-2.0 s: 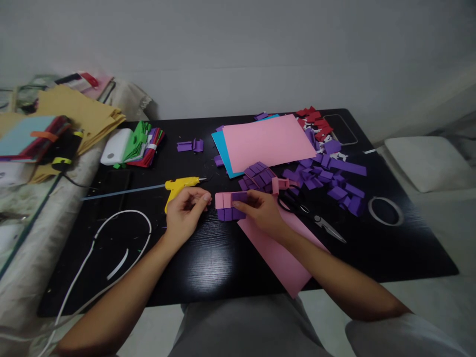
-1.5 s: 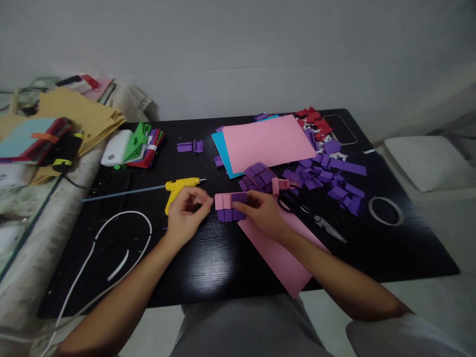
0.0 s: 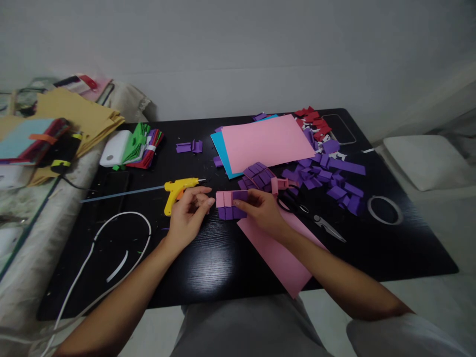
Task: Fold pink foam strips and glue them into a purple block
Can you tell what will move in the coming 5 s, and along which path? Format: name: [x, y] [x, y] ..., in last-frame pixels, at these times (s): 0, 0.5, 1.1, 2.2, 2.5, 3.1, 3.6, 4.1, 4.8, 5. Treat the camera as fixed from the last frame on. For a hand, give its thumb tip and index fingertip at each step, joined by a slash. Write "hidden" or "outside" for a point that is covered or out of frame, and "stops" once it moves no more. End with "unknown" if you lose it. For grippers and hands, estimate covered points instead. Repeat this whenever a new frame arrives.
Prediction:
purple and pink woven block: [231, 205] [228, 210] [228, 210] [223, 212] [217, 209] [210, 201] [212, 204] [213, 206] [225, 214] [226, 212]
left hand: [213, 200]/[211, 191] [228, 212]/[225, 205] [228, 209]/[224, 212] [222, 205]/[219, 211] [214, 199]/[212, 205] [205, 191]/[205, 195] [208, 193]/[204, 204] [209, 195]/[207, 203] [226, 209]/[222, 211] [225, 209]/[224, 207]
right hand: [233, 203]/[236, 201] [229, 207]/[233, 205] [228, 208]/[233, 207] [243, 194]/[237, 196] [244, 192]/[237, 190] [241, 201]/[240, 204] [257, 183]/[253, 184] [242, 197]/[244, 186] [230, 212]/[231, 200] [229, 210]/[232, 207]

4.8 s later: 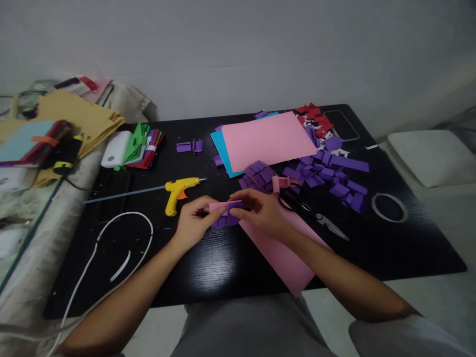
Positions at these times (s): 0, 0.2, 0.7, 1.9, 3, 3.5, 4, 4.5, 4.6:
right hand: [230, 211]/[232, 199] [229, 209]/[233, 205] [230, 208]/[234, 205] [232, 206]/[237, 203] [224, 218]/[230, 215] [223, 224]/[224, 210] [223, 230]/[222, 209] [224, 228]/[225, 212] [224, 227]/[226, 213]

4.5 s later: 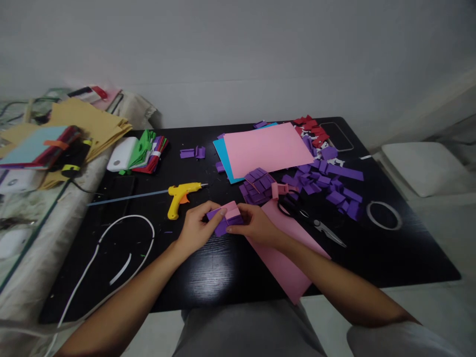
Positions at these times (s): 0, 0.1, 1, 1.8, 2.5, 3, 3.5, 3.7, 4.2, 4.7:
purple and pink woven block: [225, 218] [225, 218] [227, 214] [229, 215] [229, 216] [229, 215] [233, 210] [237, 204] stops
left hand: [224, 210]/[223, 214] [225, 210]/[223, 215] [227, 211]/[224, 213] [230, 215]/[226, 214] [231, 214]/[227, 216] [229, 210]/[227, 215] [221, 203]/[218, 212] [216, 200]/[214, 210] [219, 200]/[217, 200] [216, 204]/[212, 219]
right hand: [225, 232]/[226, 217] [225, 232]/[227, 218] [227, 224]/[232, 218] [229, 219]/[233, 209] [230, 215]/[235, 212] [230, 212]/[238, 212] [234, 206]/[242, 208] [239, 200]/[244, 202] [241, 197]/[243, 197] [240, 199]/[239, 195]

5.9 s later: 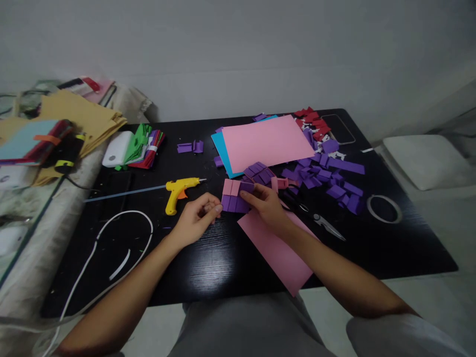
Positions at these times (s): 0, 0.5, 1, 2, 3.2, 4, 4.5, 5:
purple and pink woven block: [237, 196] [238, 198] [237, 203] [242, 196] [246, 192] [246, 192] [245, 192] [238, 202]
left hand: [222, 206]/[219, 210] [222, 210]/[221, 216] [212, 195]/[210, 206] [196, 186]/[196, 202] [226, 221]/[226, 220] [219, 202]/[220, 194] [216, 199]/[216, 190] [208, 193]/[215, 199]
right hand: [240, 192]/[241, 190] [232, 203]/[238, 192] [231, 209]/[235, 197] [237, 199]/[238, 190] [242, 192]/[245, 185] [241, 192]/[243, 184] [240, 193]/[242, 185] [232, 206]/[238, 195]

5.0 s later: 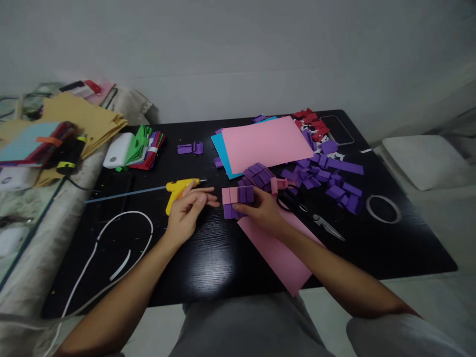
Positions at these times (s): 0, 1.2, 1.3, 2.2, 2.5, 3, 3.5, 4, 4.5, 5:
purple and pink woven block: [238, 202] [226, 210] [225, 212] [209, 227] [206, 226] [205, 223] [205, 226] [212, 233] [208, 234] [208, 240]
pink foam sheet: [284, 247] [284, 247] [284, 247] [284, 247] [284, 247] [284, 247] [284, 247] [283, 251] [282, 260] [286, 202]
small folded pink foam piece: [281, 184] [281, 184] [281, 184] [274, 171] [272, 167] [282, 161] [285, 165] [295, 165] stops
left hand: [208, 194]/[215, 199] [228, 209]/[222, 208] [228, 208]/[223, 206] [217, 202]/[215, 187] [213, 199]/[215, 190] [212, 198]/[215, 190] [212, 199]/[218, 195] [214, 205]/[224, 205] [217, 207]/[227, 207] [210, 189]/[219, 185]
right hand: [231, 207]/[238, 196] [227, 208]/[226, 207] [226, 208]/[225, 206] [258, 178]/[260, 164] [266, 173]/[261, 162] [278, 166]/[271, 157] [285, 171]/[274, 163] [260, 203]/[255, 199] [264, 296]/[244, 269] [292, 126]/[292, 139]

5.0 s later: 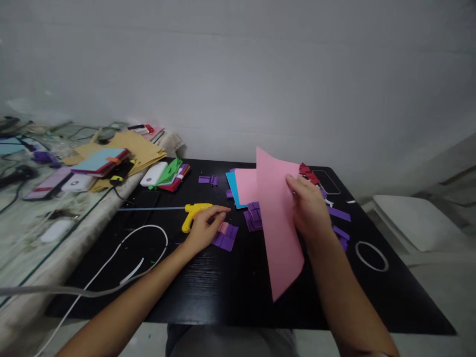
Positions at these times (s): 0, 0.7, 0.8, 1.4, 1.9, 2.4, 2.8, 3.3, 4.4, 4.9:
pink foam sheet: [280, 220] [245, 204] [237, 205] [231, 205] [237, 214] [233, 223] [233, 226] stops
left hand: [225, 211]/[231, 210] [248, 191]/[242, 179] [247, 193]/[237, 181] [248, 205]/[236, 181] [243, 195]/[235, 196] [239, 194]/[235, 195] [240, 194]/[235, 197] [241, 199]/[235, 203] [245, 208]/[237, 206] [244, 207]/[236, 206]
right hand: [286, 176]/[287, 183] [244, 187]/[248, 185] [241, 192]/[246, 185] [247, 189]/[253, 188] [244, 194]/[248, 187] [243, 202]/[247, 188] [247, 199]/[249, 188] [249, 203]/[250, 194] [246, 210]/[247, 201] [244, 209]/[246, 201]

